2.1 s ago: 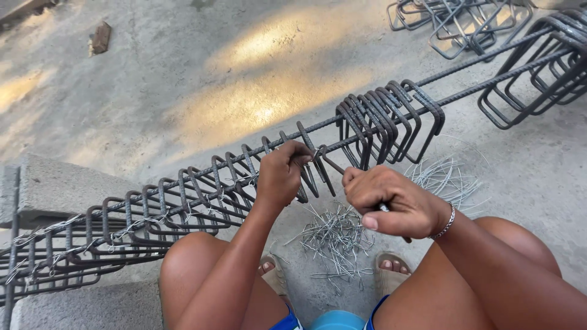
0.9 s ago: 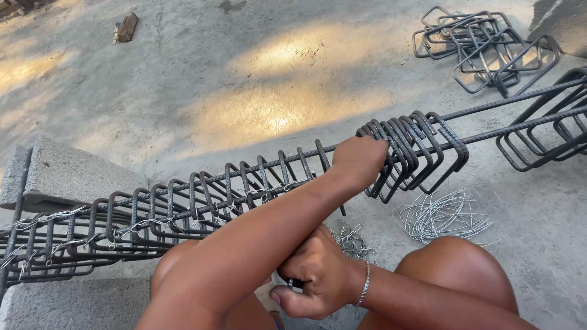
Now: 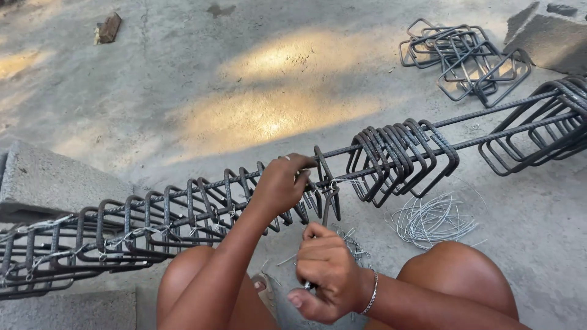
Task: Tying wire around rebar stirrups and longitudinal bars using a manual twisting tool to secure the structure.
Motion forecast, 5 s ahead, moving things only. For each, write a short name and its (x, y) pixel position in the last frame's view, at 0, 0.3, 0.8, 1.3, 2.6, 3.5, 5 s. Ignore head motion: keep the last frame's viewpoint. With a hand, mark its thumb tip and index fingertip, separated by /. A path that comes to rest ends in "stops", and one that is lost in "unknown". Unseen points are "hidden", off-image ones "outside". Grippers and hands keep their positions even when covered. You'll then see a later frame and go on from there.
hooked steel twisting tool with loop handle: (316, 252) (321, 244) (308, 247) (297, 241) (358, 254) (355, 190) (357, 163)
left hand: (305, 174)/(313, 164) (318, 190)/(319, 172) (336, 192)/(326, 181) (322, 196)/(322, 183) (363, 253)/(370, 246) (285, 168)/(295, 155) (327, 203)/(297, 155)
right hand: (291, 293)/(315, 291) (313, 276)/(330, 281) (306, 266)/(300, 257) (339, 181)/(339, 167) (342, 185)/(340, 181) (382, 202)/(384, 198) (382, 178)/(388, 171)

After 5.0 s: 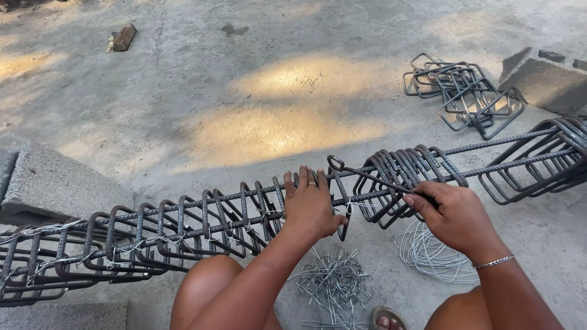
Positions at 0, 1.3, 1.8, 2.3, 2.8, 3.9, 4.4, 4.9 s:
hooked steel twisting tool with loop handle: (383, 182) (409, 223) (384, 240) (406, 228) (388, 237) (397, 228) (406, 216) (431, 213)
left hand: (345, 220)/(317, 170) (334, 229)/(321, 169) (328, 189)/(323, 173) (316, 181)/(322, 173) (305, 172)/(301, 161) (320, 182)/(315, 179) (317, 185)/(315, 167) (314, 185)/(315, 167)
right hand: (409, 199)/(414, 193) (418, 262)/(416, 229) (410, 274)/(396, 252) (419, 263)/(412, 238) (401, 271)/(394, 246) (407, 262)/(402, 236) (415, 259)/(412, 230) (437, 245)/(429, 226)

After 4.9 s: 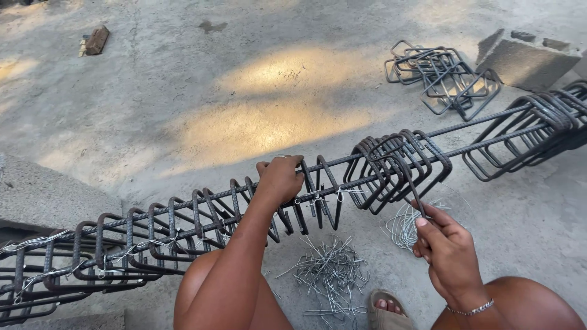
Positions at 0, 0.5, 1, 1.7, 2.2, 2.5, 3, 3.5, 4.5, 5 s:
hooked steel twisting tool with loop handle: (414, 192) (508, 218) (566, 267) (547, 208) (572, 226) (566, 222) (565, 226) (551, 236) (520, 227) (459, 208)
rectangular rebar stirrup: hidden hidden hidden hidden (374, 184) (370, 181) (369, 185) (383, 195) (370, 205) (362, 190)
left hand: (299, 176)/(299, 158) (310, 165)/(314, 157) (316, 169)/(321, 165) (344, 169)/(346, 163) (355, 164)/(356, 152) (353, 159)/(355, 150) (343, 150)/(353, 150) (398, 265)/(395, 262) (371, 189)/(382, 178) (373, 193)/(355, 144)
right hand: (421, 223)/(413, 205) (438, 239)/(435, 223) (490, 258)/(467, 242) (491, 203)/(477, 195) (498, 205)/(492, 195) (496, 201)/(485, 192) (490, 204)/(482, 196) (481, 212)/(471, 204) (454, 207)/(448, 201) (415, 210)/(411, 203)

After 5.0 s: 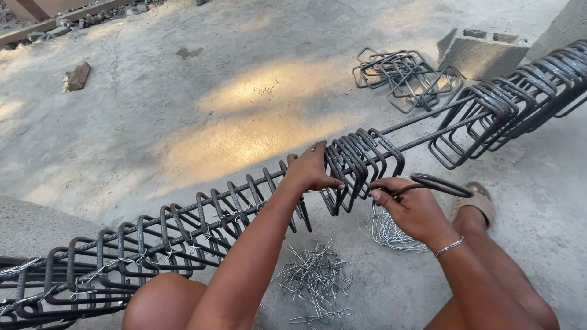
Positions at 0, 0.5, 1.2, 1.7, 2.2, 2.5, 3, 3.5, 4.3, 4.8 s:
hooked steel twisting tool with loop handle: (413, 187) (403, 187) (371, 184) (364, 181) (365, 181) (368, 179) (387, 159) (348, 140) (471, 112) (400, 132)
bunch of rectangular rebar stirrups: (364, 165) (364, 165) (364, 165) (364, 165) (364, 165) (364, 165) (364, 165) (364, 157) (432, 131) (431, 125)
left hand: (343, 186)/(323, 143) (339, 188)/(320, 150) (322, 163)/(323, 154) (321, 163)/(319, 156) (308, 154)/(318, 147) (305, 149)/(313, 145) (300, 181)/(303, 166) (296, 185)/(297, 176) (293, 185)/(298, 182) (276, 165)/(278, 151)
right hand: (374, 194)/(371, 188) (371, 194)/(368, 191) (343, 198)/(336, 186) (337, 187)/(332, 178) (338, 187)/(332, 181) (344, 183)/(337, 177) (370, 170)/(361, 162) (329, 158)/(346, 130) (450, 111)/(458, 95) (377, 130)/(368, 124)

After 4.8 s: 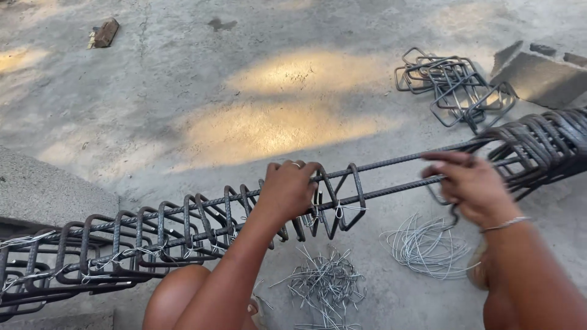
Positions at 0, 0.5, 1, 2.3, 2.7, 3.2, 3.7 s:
hooked steel twisting tool with loop handle: (463, 174) (374, 180) (367, 182) (365, 182) (372, 185) (375, 191) (368, 188)
left hand: (315, 183)/(318, 167) (320, 196)/(324, 169) (319, 199)/(324, 173) (319, 196)/(325, 172) (315, 180)/(319, 164) (309, 175)/(319, 165) (310, 172)/(315, 173)
right hand: (436, 166)/(426, 156) (354, 189)/(354, 179) (354, 193)/(352, 183) (354, 188)/(354, 188) (365, 189)/(362, 193) (371, 189)/(364, 196) (367, 195)/(365, 194)

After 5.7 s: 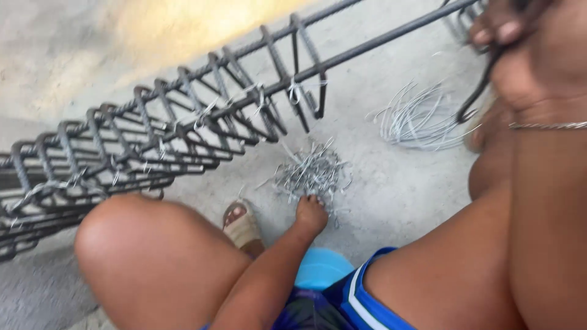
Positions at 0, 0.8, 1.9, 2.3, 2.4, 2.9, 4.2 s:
hooked steel twisting tool with loop handle: (500, 46) (502, 43) (493, 14) (429, 26) (394, 43) (354, 114) (387, 161)
short bent piece of tie wire: hidden hidden (311, 177) (336, 156) (324, 143) (312, 133) hidden
left hand: (323, 212)/(319, 211) (299, 174)/(300, 171) (308, 185)/(306, 185) (325, 157)/(331, 167) (307, 142)/(318, 156) (276, 133)/(292, 146) (323, 174)/(337, 183)
right hand: outside outside outside (407, 42)/(396, 29) (378, 73)/(368, 62) (347, 137)/(336, 132) (404, 169)/(395, 152)

